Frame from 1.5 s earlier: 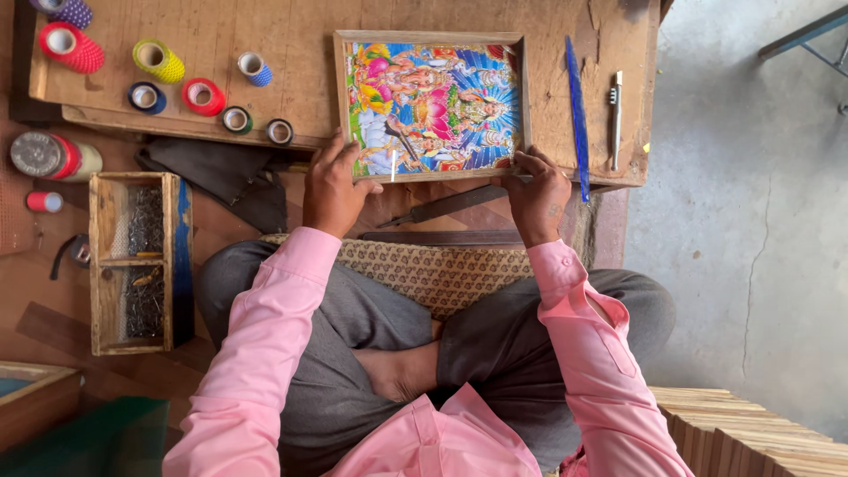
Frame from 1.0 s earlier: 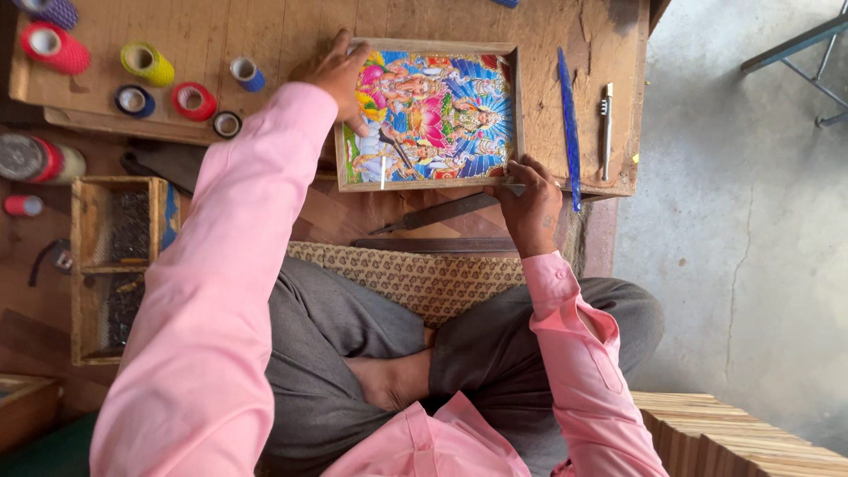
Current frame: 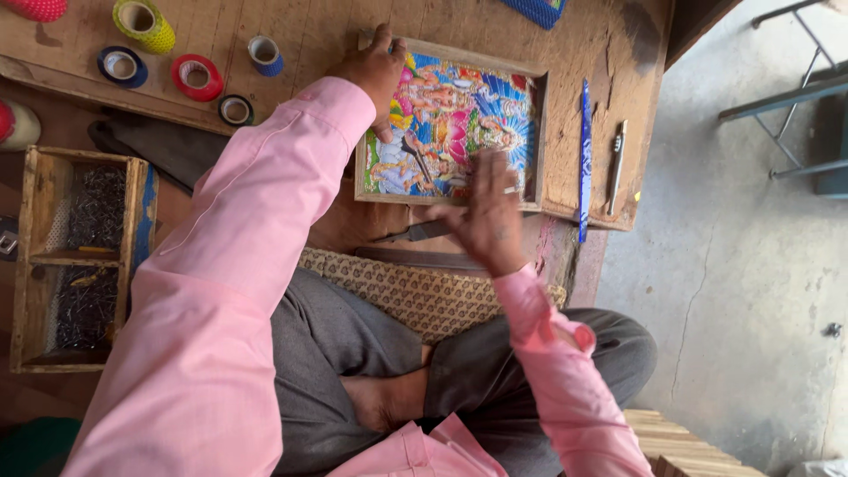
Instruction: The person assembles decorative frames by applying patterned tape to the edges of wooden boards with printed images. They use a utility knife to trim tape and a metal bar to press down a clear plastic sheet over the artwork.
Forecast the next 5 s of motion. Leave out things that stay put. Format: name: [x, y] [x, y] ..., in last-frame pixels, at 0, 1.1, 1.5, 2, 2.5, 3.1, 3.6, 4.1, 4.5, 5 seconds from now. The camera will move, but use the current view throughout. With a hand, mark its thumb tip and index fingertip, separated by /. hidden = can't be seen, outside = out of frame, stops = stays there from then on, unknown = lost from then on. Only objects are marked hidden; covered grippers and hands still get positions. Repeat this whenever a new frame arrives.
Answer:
left hand: [382, 143]/[399, 36] [360, 109]/[396, 42] [360, 133]/[398, 37] [361, 107]/[397, 32] [410, 119]/[433, 88] [473, 144]/[490, 129] [499, 40]/[497, 39] [466, 50]/[469, 33] [386, 210]/[365, 143] [377, 199]/[364, 149]
right hand: [429, 208]/[489, 145] [358, 155]/[405, 82] [477, 110]/[531, 64] [321, 224]/[369, 146] [506, 217]/[531, 185] [547, 203]/[597, 176] [523, 202]/[571, 167] [493, 221]/[537, 164] [496, 216]/[529, 178] [494, 213]/[527, 179]

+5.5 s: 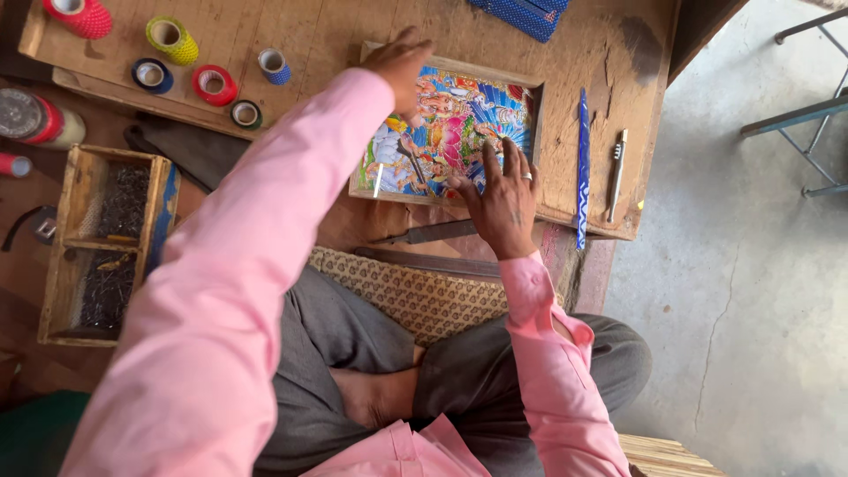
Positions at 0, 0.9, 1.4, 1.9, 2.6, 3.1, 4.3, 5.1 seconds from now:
left hand: [415, 122]/[431, 35] [423, 119]/[450, 52] [434, 110]/[452, 55] [442, 107]/[451, 59] [431, 105]/[452, 59] [418, 117]/[450, 56] [429, 113]/[448, 60] [423, 129]/[451, 52]
right hand: [450, 178]/[490, 139] [466, 154]/[496, 121] [467, 144]/[493, 106] [472, 150]/[497, 116] [404, 176]/[441, 113] [404, 199]/[449, 137] [396, 185]/[446, 127] [477, 184]/[539, 158]

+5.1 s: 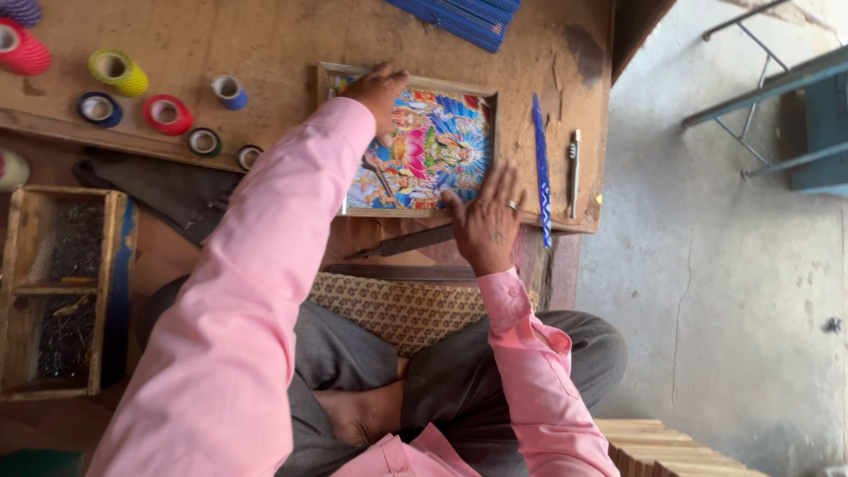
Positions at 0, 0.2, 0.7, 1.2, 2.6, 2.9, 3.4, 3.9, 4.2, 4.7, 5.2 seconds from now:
left hand: [386, 142]/[407, 67] [385, 136]/[399, 57] [321, 139]/[335, 67] [327, 137]/[345, 62] [321, 134]/[335, 57] [321, 140]/[316, 84] [326, 208]/[324, 199] [329, 212]/[325, 188] [328, 210]/[316, 179] [328, 210]/[325, 193] [284, 174]/[256, 157]
right hand: [444, 192]/[500, 163] [394, 164]/[436, 112] [385, 153]/[433, 99] [350, 121]/[397, 77] [481, 173]/[526, 149] [476, 228]/[492, 202] [481, 217]/[491, 206] [485, 213]/[492, 204] [484, 206]/[493, 197] [486, 207]/[496, 198] [483, 206]/[507, 190]

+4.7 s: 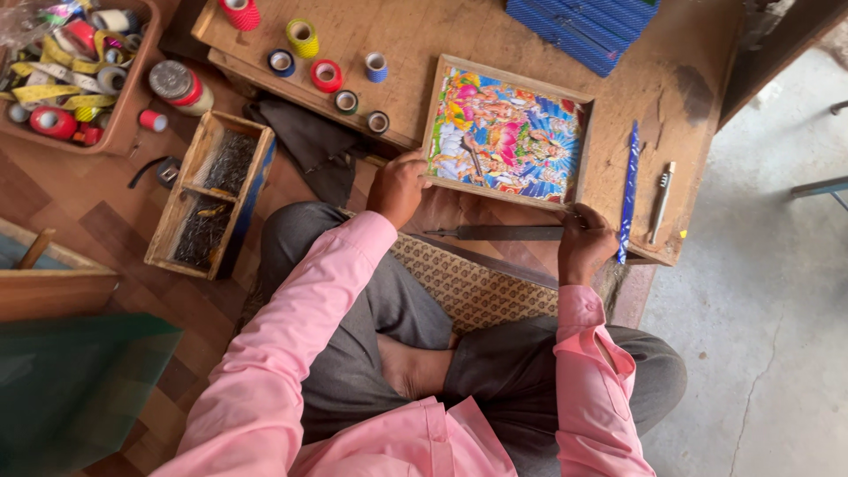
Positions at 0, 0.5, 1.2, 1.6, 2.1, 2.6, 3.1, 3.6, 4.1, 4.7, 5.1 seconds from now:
blue dotted tape roll: [376, 68] [376, 68] [458, 115] [548, 212] [546, 221] [513, 238] [532, 238] [525, 242] [516, 244] [517, 252] [515, 237]
left hand: [424, 181]/[426, 166] [401, 139]/[384, 119] [443, 132]/[450, 122] [534, 227]/[546, 213] [547, 242]/[543, 230] [523, 260]/[519, 248] [541, 262]/[530, 247] [536, 267]/[521, 251] [534, 268]/[510, 252] [527, 275]/[515, 262] [519, 249]/[509, 239]
right hand: [566, 212]/[577, 206] [563, 211]/[590, 202] [553, 203]/[574, 180] [550, 229]/[580, 194] [556, 227]/[561, 221] [527, 243]/[534, 239] [549, 232]/[558, 232] [552, 224]/[560, 226] [556, 222]/[562, 223] [551, 221]/[561, 224] [555, 215]/[565, 219]

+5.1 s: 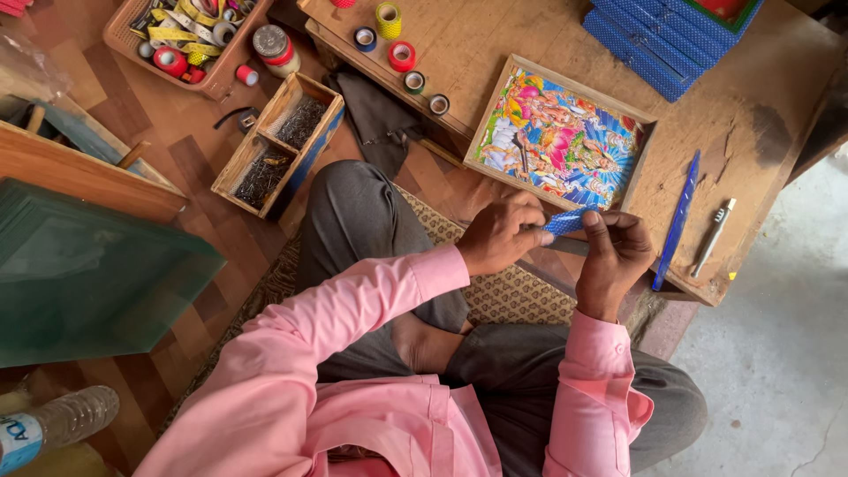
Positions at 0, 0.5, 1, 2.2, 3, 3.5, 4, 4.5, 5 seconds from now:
blue dotted tape roll: [547, 228] [660, 200] [765, 158] stops
yellow dotted tape roll: [388, 20] [388, 20] [388, 20] [392, 21] [660, 222] [669, 217] [657, 213] [652, 217] [645, 206]
left hand: [548, 239]/[541, 229] [651, 208]/[655, 197] [760, 154]/[770, 156] [386, 34]/[392, 20] [637, 237]/[659, 211] [655, 238]/[700, 199] [645, 199]/[662, 192] [643, 201]/[669, 192] [623, 197]/[634, 196]
right hand: [591, 212]/[601, 218] [814, 305]/[832, 312] [792, 309]/[786, 301] [658, 224]/[660, 221] [655, 228]/[674, 196] [682, 226]/[674, 207] [662, 223]/[660, 219] [656, 222]/[648, 221] [653, 226]/[654, 219]

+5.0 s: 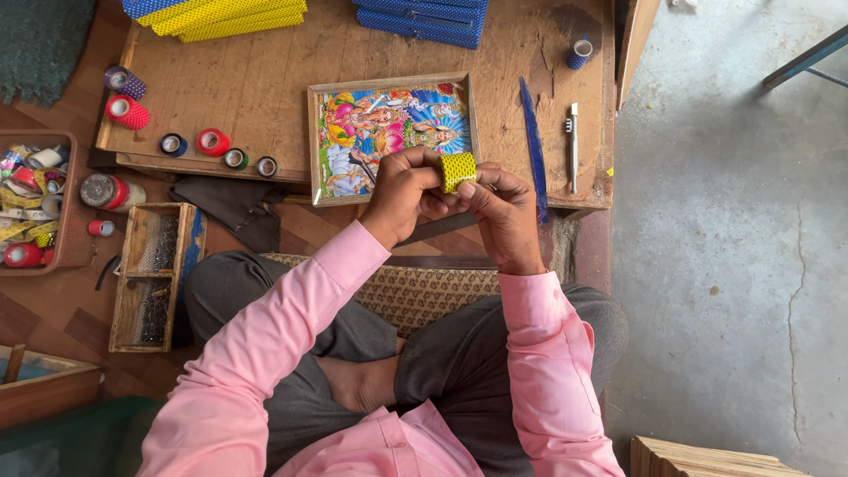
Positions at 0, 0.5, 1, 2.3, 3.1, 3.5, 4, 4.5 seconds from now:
yellow dotted tape roll: [457, 172] [451, 178] [454, 182] [441, 170] [430, 175] [420, 177] [426, 172] [427, 171]
left hand: [443, 171]/[451, 165] [446, 171]/[451, 161] [443, 171]/[452, 157] [439, 168]/[439, 169] [444, 171]/[446, 167] [441, 172]/[442, 168] [436, 176]/[436, 176] [435, 174]/[434, 174]

